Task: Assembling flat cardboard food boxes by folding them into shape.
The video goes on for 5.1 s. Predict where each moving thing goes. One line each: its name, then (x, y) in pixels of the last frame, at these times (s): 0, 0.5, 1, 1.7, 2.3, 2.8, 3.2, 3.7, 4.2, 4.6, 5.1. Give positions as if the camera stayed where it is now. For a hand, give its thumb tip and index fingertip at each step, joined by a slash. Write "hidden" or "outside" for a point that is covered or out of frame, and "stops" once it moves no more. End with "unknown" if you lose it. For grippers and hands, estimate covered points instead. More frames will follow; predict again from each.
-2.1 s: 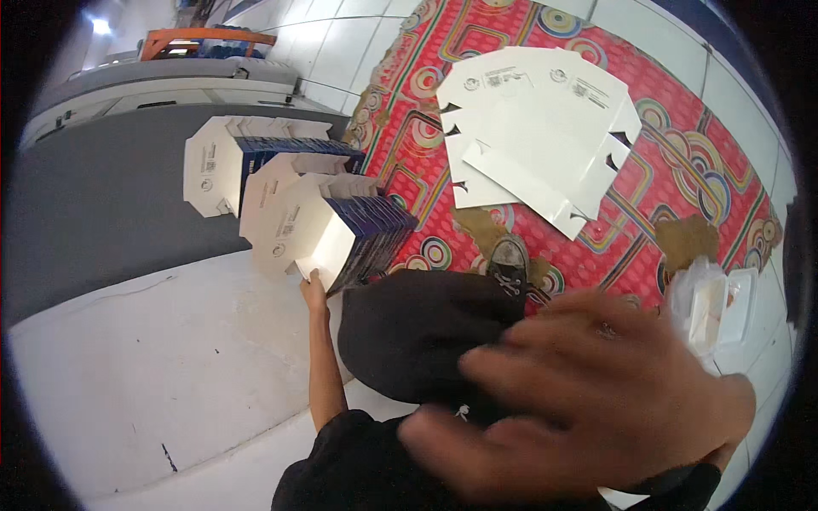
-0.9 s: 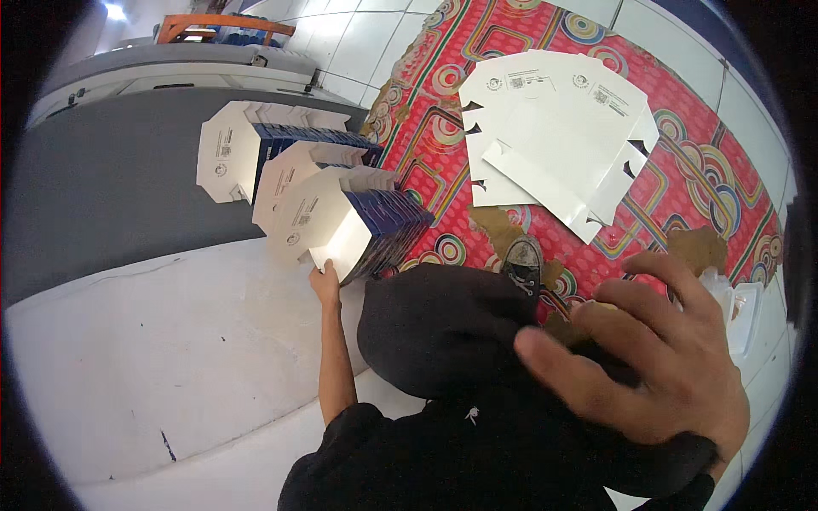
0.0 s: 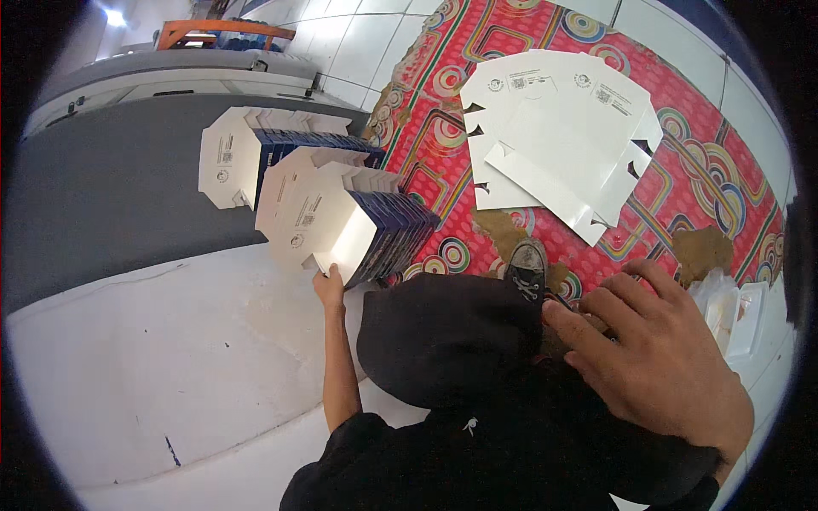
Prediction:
folded blue and white food box: (335, 227) (334, 229) (333, 226) (336, 227) (336, 223) (343, 214) (328, 219) (341, 223) (350, 229) (351, 233) (356, 231)
stack of nested blue food boxes: (399, 234) (399, 234) (399, 234) (399, 234) (399, 234) (399, 234) (399, 234) (399, 234) (404, 220) (399, 221) (399, 208)
left hand: (333, 263)/(329, 268) (334, 264)/(341, 262) (333, 270)/(332, 271) (342, 268)/(340, 266) (339, 263)/(334, 263) (346, 260)/(359, 258) (342, 259)/(356, 254) (348, 257)/(354, 259) (344, 259)/(345, 261) (332, 258)/(315, 258) (387, 222)/(377, 223)
right hand: (577, 360)/(556, 312) (574, 356)/(559, 309) (577, 358)/(563, 306) (577, 360)/(566, 308) (579, 360)/(566, 309) (580, 362)/(567, 311) (579, 361)/(566, 310) (585, 361)/(572, 309) (584, 355)/(573, 302) (584, 355)/(573, 301) (471, 234)/(460, 226)

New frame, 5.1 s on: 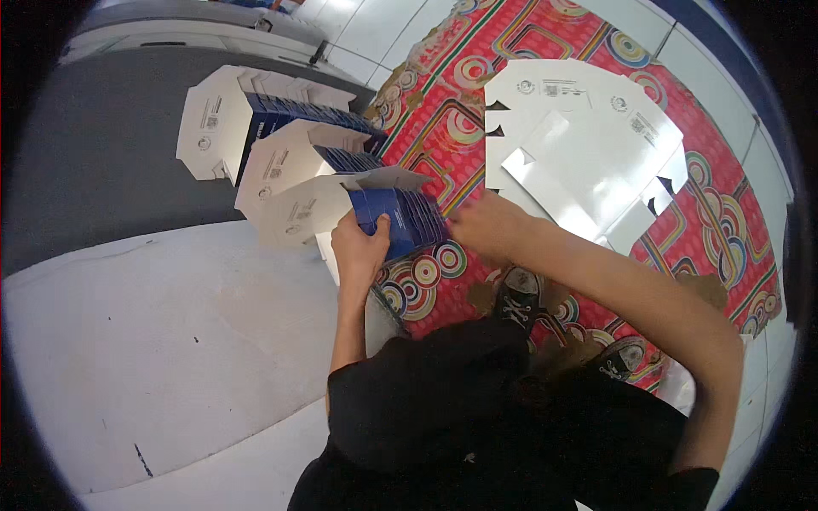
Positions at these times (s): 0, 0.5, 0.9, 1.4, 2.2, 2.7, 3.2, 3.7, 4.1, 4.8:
stack of nested blue food boxes: (415, 220) (406, 191) (404, 184) (405, 193) (400, 210) (405, 209) (401, 220) stops
bunch of flat white box blanks: (598, 166) (598, 166) (598, 166) (598, 166) (598, 166) (598, 166) (597, 161) (576, 146) (571, 149) (578, 152)
pile of flat white box blanks: (524, 125) (524, 125) (524, 125) (524, 125) (524, 125) (524, 125) (524, 125) (573, 166) (575, 175) (593, 160)
left hand: (383, 218)/(371, 217) (368, 218)/(361, 217) (375, 222)/(365, 218) (386, 218)/(373, 214) (393, 234)/(384, 238) (386, 224)/(379, 227) (512, 134)/(507, 112) (525, 158)/(519, 149) (505, 157)/(497, 125) (519, 169)/(503, 148)
right hand: (477, 245)/(466, 235) (427, 239)/(396, 222) (413, 229)/(396, 225) (411, 242)/(397, 228) (419, 242)/(403, 236) (423, 241)/(400, 224) (655, 233)/(657, 229) (634, 219)/(648, 195) (624, 221)/(637, 204) (623, 217)/(643, 197)

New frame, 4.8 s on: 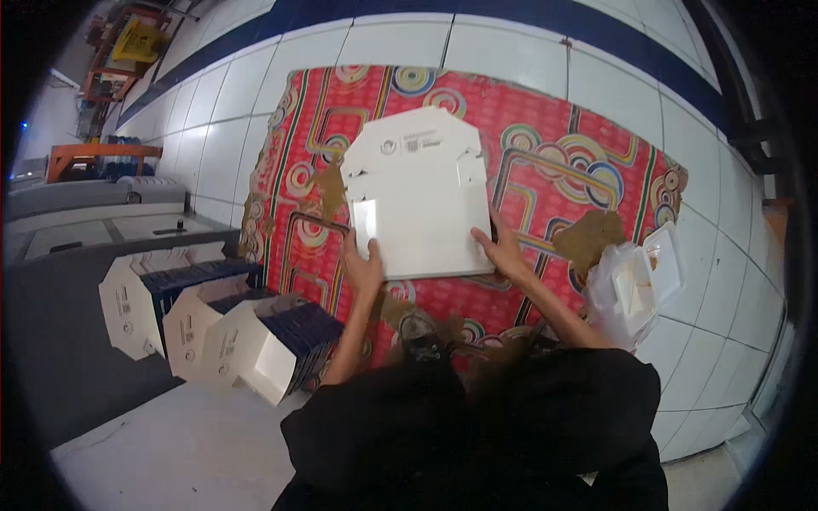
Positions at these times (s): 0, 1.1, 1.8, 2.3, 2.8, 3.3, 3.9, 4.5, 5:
bunch of flat white box blanks: (418, 195) (416, 196) (407, 199) (413, 193) (416, 187) (380, 177) outside hidden (728, 222)
foam food container in plastic bag: (633, 284) (633, 284) (633, 284) (657, 302) (691, 332) stops
left hand: (370, 243)/(352, 232) (368, 237)/(347, 222) (357, 235)/(339, 225) (370, 233)/(340, 226) (366, 226)/(356, 217) (332, 208)/(317, 186) (64, 387)/(41, 271) unknown
right hand: (473, 228)/(486, 198) (468, 238)/(484, 203) (474, 232)/(490, 202) (615, 250)/(616, 246) (643, 335)/(654, 333) (574, 413)/(591, 415) (571, 397)/(586, 401) (572, 392)/(586, 394) (596, 380)/(610, 376)

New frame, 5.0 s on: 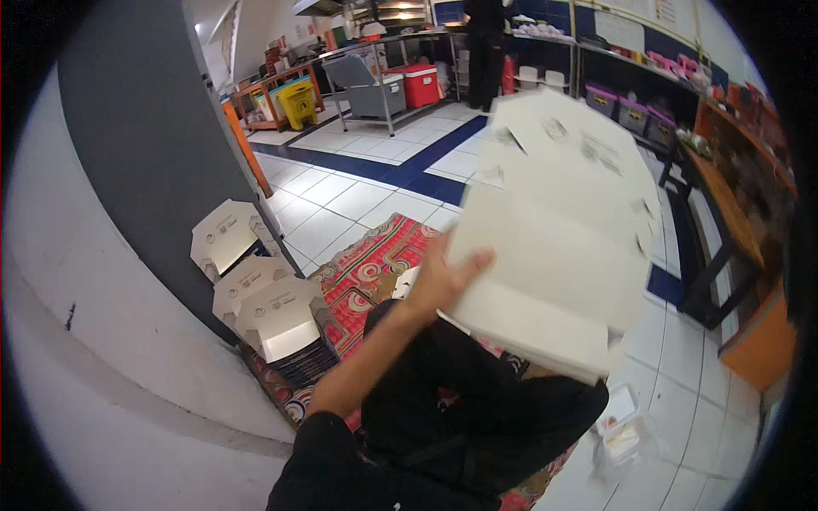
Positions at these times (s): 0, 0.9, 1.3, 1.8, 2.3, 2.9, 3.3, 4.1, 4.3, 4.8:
bunch of flat white box blanks: (556, 243) (539, 330) (530, 366) (534, 381) (508, 405) (525, 370) (521, 370) (571, 240) (571, 273) (560, 299)
left hand: (496, 252)/(486, 230) (503, 355)/(501, 338) (506, 374)/(500, 353) (507, 375)/(504, 364) (484, 408)/(478, 398) (485, 396)/(486, 389) (486, 391)/(482, 385) (530, 262)/(528, 251) (528, 281)/(525, 273) (522, 298)/(518, 294)
right hand: (531, 491)/(545, 492) (593, 405)/(604, 397) (584, 424)/(600, 415) (598, 416)/(614, 407) (550, 454)/(568, 451) (544, 438)/(559, 439) (551, 437)/(560, 442) (619, 303)/(626, 302) (594, 316)/(599, 312) (575, 342)/(583, 339)

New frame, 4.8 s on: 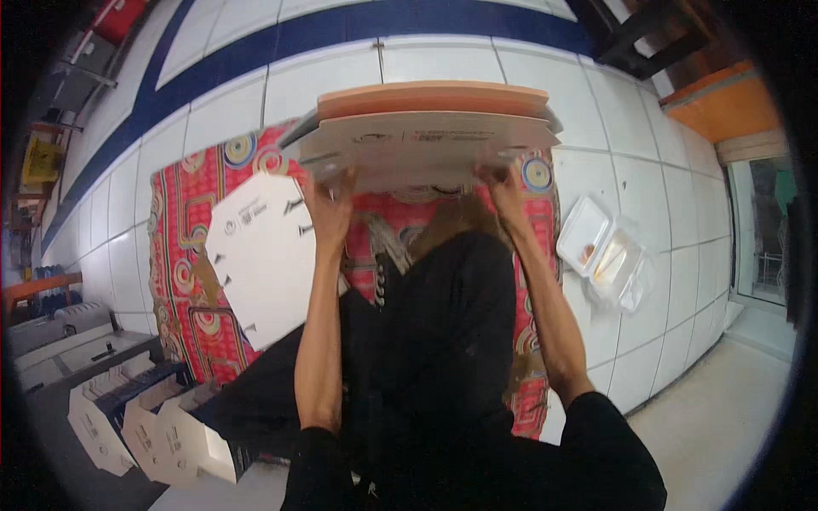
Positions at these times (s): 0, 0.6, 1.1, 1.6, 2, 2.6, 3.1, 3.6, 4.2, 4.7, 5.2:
bunch of flat white box blanks: (422, 143) (438, 114) (461, 323) (465, 323) (465, 321) (461, 385) stops
few white and blue box blanks: hidden hidden hidden (454, 333) (455, 332) (517, 317) (524, 281) (460, 308) (442, 289) (436, 277) (434, 305)
left hand: (353, 168)/(343, 161) (344, 173)/(333, 160) (392, 380)/(360, 360) (396, 399)/(361, 380) (401, 405)/(372, 387) (396, 410)/(387, 387) (407, 355)/(396, 337) (448, 359)/(414, 330) (453, 313)/(449, 309) (449, 292)/(442, 283) (414, 338)/(404, 329)
right hand: (478, 167)/(486, 151) (519, 165)/(522, 151) (515, 359)/(529, 336) (515, 357)/(528, 333) (517, 355)/(526, 334) (585, 368)/(607, 321) (568, 347)/(578, 329) (476, 367)/(511, 338) (473, 341)/(467, 301) (461, 307)/(445, 267) (484, 325)/(507, 295)

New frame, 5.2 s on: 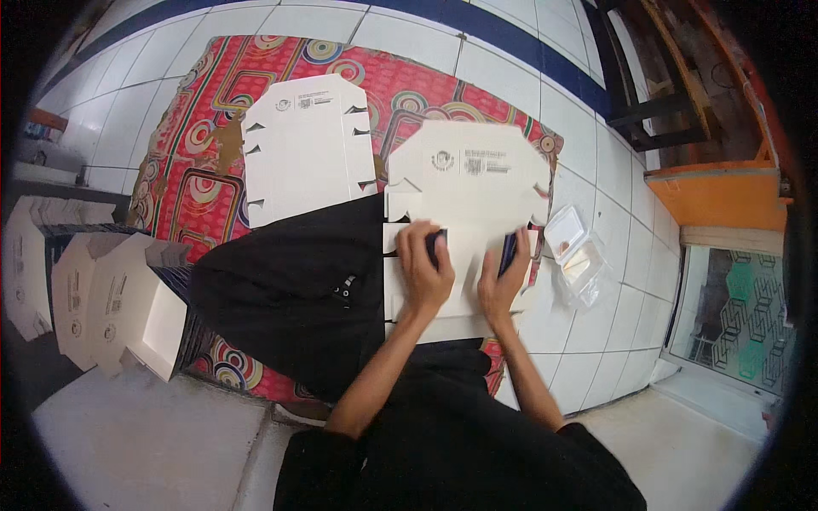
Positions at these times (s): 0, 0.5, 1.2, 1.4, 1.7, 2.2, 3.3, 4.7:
few white and blue box blanks: (464, 217) (474, 236) (464, 244) (462, 245) (455, 247) (453, 270) (453, 269) (494, 207)
left hand: (442, 238)/(436, 228) (415, 238)/(426, 232) (436, 250)/(409, 223) (422, 263)/(403, 232) (372, 266)/(393, 257) (421, 255)/(409, 241) (408, 281)/(401, 254) (420, 251)/(412, 256)
right hand: (493, 251)/(520, 228) (554, 255)/(529, 244) (493, 267)/(508, 245) (512, 266)/(509, 245) (516, 253)/(510, 256) (500, 267)/(489, 257) (500, 303)/(502, 279) (527, 274)/(535, 265)

